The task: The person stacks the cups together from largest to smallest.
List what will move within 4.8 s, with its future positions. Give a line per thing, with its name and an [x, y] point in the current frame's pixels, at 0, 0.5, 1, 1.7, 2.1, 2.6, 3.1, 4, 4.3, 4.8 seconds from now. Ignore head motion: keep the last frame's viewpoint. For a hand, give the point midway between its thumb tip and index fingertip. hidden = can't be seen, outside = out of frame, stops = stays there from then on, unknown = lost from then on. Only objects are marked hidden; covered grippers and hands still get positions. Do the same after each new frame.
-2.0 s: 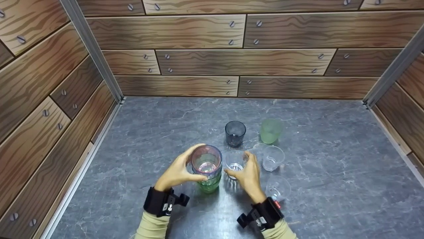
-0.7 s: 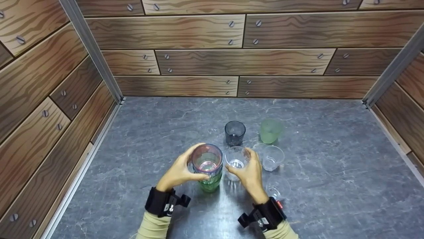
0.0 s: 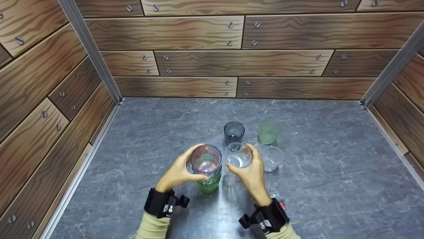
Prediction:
clear glass cup: [237, 157] [237, 155] [238, 154] [240, 151] [240, 150] [239, 149] [237, 147] [235, 144] [234, 143] [230, 144]
right hand: [243, 156] [242, 156] [243, 155] [245, 152] [246, 150] [245, 148] [243, 148] [241, 145] [239, 145] [235, 145]

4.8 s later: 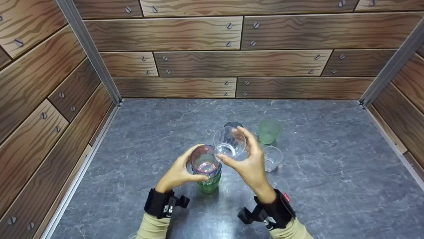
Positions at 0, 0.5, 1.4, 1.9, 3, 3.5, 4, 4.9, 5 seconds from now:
clear glass cup: [229, 144] [225, 145] [218, 145] [215, 147] [209, 151] [208, 153] [207, 156] stops
right hand: [234, 145] [230, 145] [223, 145] [221, 147] [214, 150] [213, 152] [212, 154] stops

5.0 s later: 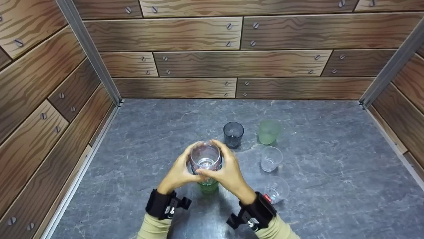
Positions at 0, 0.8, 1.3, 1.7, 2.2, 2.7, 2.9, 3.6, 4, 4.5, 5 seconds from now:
right hand: [212, 157] [220, 150] [224, 146] [226, 143] [230, 139] [233, 137] [235, 137] [237, 138] [240, 138] stops

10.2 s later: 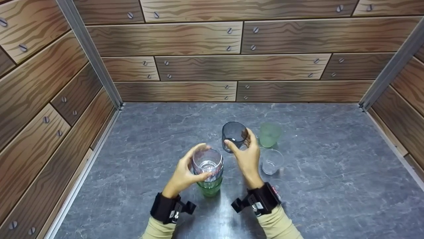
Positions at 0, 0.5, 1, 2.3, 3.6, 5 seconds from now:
dark gray glass cup: [234, 136] [235, 136] [235, 134] [234, 135] [224, 136] [212, 145]
right hand: [242, 137] [243, 137] [244, 136] [242, 138] [233, 140] [221, 147]

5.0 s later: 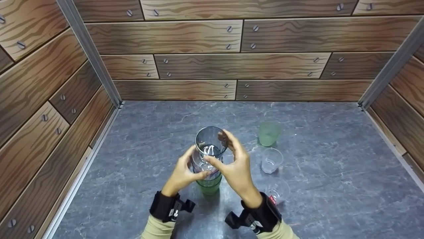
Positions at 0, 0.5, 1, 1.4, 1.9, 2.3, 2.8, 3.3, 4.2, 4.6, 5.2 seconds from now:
dark gray glass cup: [211, 143] [209, 147] [207, 149] [206, 150] stops
right hand: [221, 146] [219, 148] [217, 149] [216, 151] [216, 152] [216, 152] [216, 153] [224, 148] [237, 137] [241, 134] [246, 131]

